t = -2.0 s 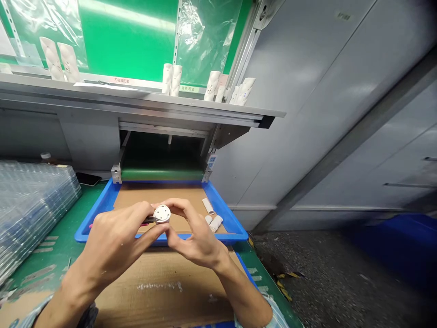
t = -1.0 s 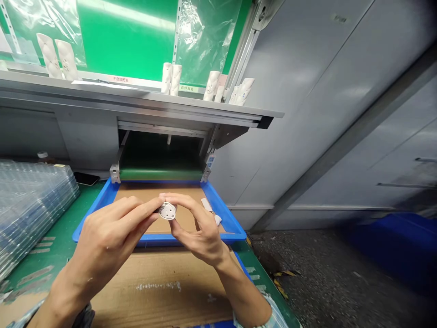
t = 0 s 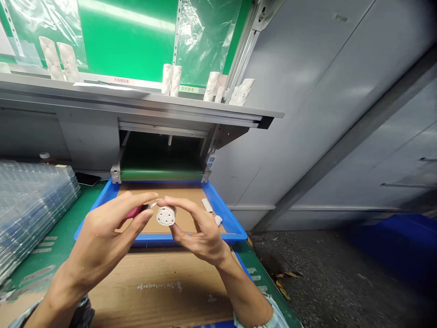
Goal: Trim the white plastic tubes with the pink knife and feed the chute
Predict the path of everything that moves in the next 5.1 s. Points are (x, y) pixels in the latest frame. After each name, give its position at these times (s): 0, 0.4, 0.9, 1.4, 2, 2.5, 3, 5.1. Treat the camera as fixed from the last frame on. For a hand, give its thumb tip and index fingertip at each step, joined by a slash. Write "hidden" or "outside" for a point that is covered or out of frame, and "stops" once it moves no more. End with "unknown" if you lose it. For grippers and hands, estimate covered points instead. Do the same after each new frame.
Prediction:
pink knife: (137, 211) (133, 230) (131, 215) (147, 217) (149, 218) (151, 225) (144, 230) hidden
white plastic tube: (166, 216) (161, 207) (169, 204) (168, 214) (167, 217) (169, 214) (167, 213) hidden
left hand: (149, 211)/(158, 199) (163, 225)/(172, 216) (154, 210)/(146, 200) (168, 222)/(145, 225) (166, 221)/(145, 224) (164, 224)/(148, 232) (158, 218)/(168, 207) unknown
right hand: (169, 222)/(165, 198) (168, 220)/(166, 184) (164, 215)/(165, 192) (159, 220)/(156, 199) (159, 224)/(155, 202) (160, 220)/(159, 202) (174, 197)/(153, 197) (204, 200)/(199, 196)

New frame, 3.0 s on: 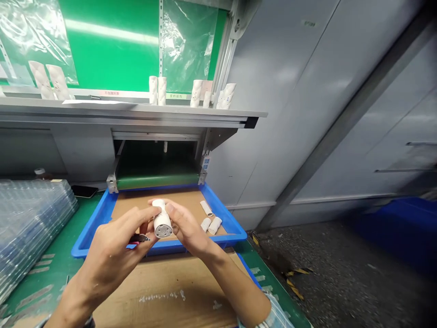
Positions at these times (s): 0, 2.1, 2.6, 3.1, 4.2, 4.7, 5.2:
pink knife: (138, 239) hidden hidden hidden (147, 222) (140, 245) (151, 255)
white plastic tube: (206, 208) (206, 208) (206, 207) (175, 203) (180, 210) (178, 226) (186, 230)
right hand: (166, 203)/(147, 205) (199, 203)/(195, 200) (195, 205)/(199, 201) (172, 220)/(170, 189) (190, 214)/(180, 203) (177, 249)/(174, 214) (196, 229)/(178, 217)

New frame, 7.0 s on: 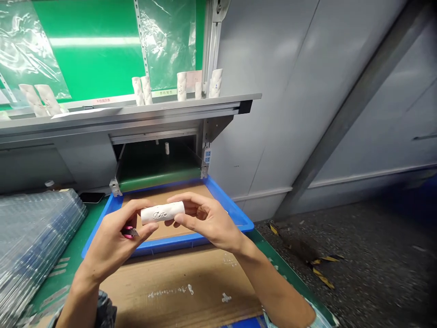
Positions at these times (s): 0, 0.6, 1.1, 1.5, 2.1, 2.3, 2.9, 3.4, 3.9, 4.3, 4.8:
pink knife: (129, 232) (126, 234) (125, 235) (127, 235) (131, 238) (132, 239) (132, 239) (138, 217) (91, 239) (91, 241) (86, 242)
left hand: (154, 221)/(152, 211) (150, 224)/(153, 210) (151, 224)/(154, 217) (150, 225)/(153, 215) (142, 223)/(155, 206) (146, 222)/(156, 206) (145, 221)/(158, 206) (144, 216)/(151, 199) (158, 220)/(154, 207) (158, 220)/(153, 207) (159, 224)/(154, 207)
right hand: (174, 219)/(167, 204) (171, 222)/(163, 204) (170, 225)/(162, 208) (170, 228)/(162, 206) (177, 215)/(163, 205) (178, 215)/(165, 205) (182, 202)/(167, 209) (172, 216)/(169, 204) (172, 218)/(168, 206) (172, 219)/(166, 207) (173, 223)/(167, 211)

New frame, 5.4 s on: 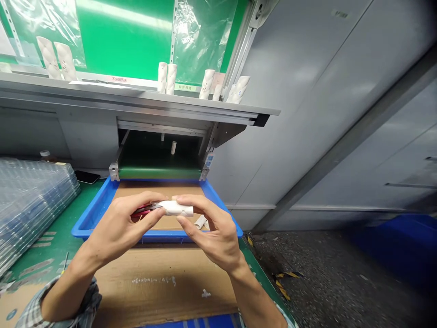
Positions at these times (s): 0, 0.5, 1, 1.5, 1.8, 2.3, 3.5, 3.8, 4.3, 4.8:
pink knife: (142, 211) (136, 208) (139, 212) (140, 212) (139, 212) (137, 217) (136, 217) (136, 216) (143, 218) (151, 209)
white plastic tube: (174, 209) (172, 205) (169, 205) (169, 206) (166, 203) (168, 205) (169, 209) (168, 209) (160, 211) (167, 210)
left hand: (164, 209)/(167, 204) (158, 204)/(161, 202) (156, 212)/(161, 204) (155, 212)/(161, 202) (156, 210)/(157, 201) (158, 212)/(157, 203) (160, 214)/(162, 202) (160, 215)/(161, 204) (161, 213)/(158, 208) (164, 215)/(153, 215)
right hand: (178, 218)/(176, 202) (176, 215)/(177, 191) (174, 215)/(174, 192) (174, 216)/(174, 194) (171, 216)/(173, 188) (174, 214)/(174, 187) (174, 222)/(173, 195) (174, 220)/(173, 194) (161, 222)/(163, 206) (169, 218)/(163, 200)

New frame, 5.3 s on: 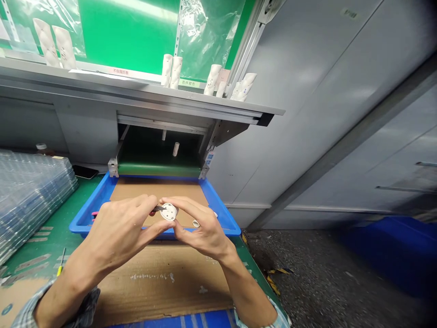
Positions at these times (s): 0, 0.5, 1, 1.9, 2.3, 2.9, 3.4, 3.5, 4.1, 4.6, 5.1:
pink knife: (154, 210) (155, 213) (154, 211) (160, 213) (162, 217) (156, 213) (161, 206) (162, 206) (129, 212) (95, 217) (96, 216)
white plastic tube: (169, 211) (169, 210) (167, 211) (173, 214) (176, 214) (172, 212) (177, 209) stops
left hand: (169, 219)/(151, 215) (168, 218)/(154, 218) (169, 219)/(151, 218) (172, 221)/(153, 224) (172, 222)/(155, 225) (172, 221)/(160, 216) (158, 209)/(168, 198) (160, 211)/(168, 196) (162, 212)/(171, 202) (157, 211)/(170, 202) (162, 211)/(170, 202)
right hand: (172, 219)/(160, 201) (172, 218)/(161, 200) (171, 221)/(164, 201) (172, 213)/(176, 206) (174, 215)/(181, 208) (170, 215)/(174, 203) (170, 212)/(172, 196) (170, 210)/(173, 195) stops

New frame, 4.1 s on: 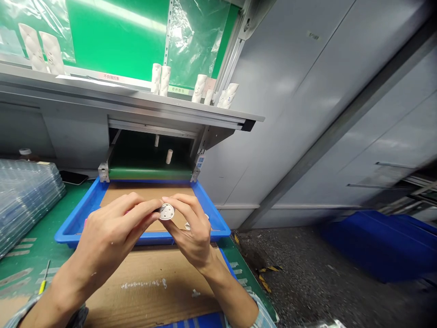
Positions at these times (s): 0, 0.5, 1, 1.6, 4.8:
pink knife: (118, 217) (83, 224) (83, 222) (82, 245) hidden
white plastic tube: (169, 157) (169, 157) (169, 157) (169, 157) (150, 175)
left hand: (152, 216)/(161, 205) (147, 215)/(160, 205) (151, 215)/(160, 206) (157, 226)/(158, 218) unknown
right hand: (163, 211)/(162, 198) (162, 211)/(160, 199) (162, 211)/(162, 201) (169, 206)/(167, 203) (143, 175)/(147, 167)

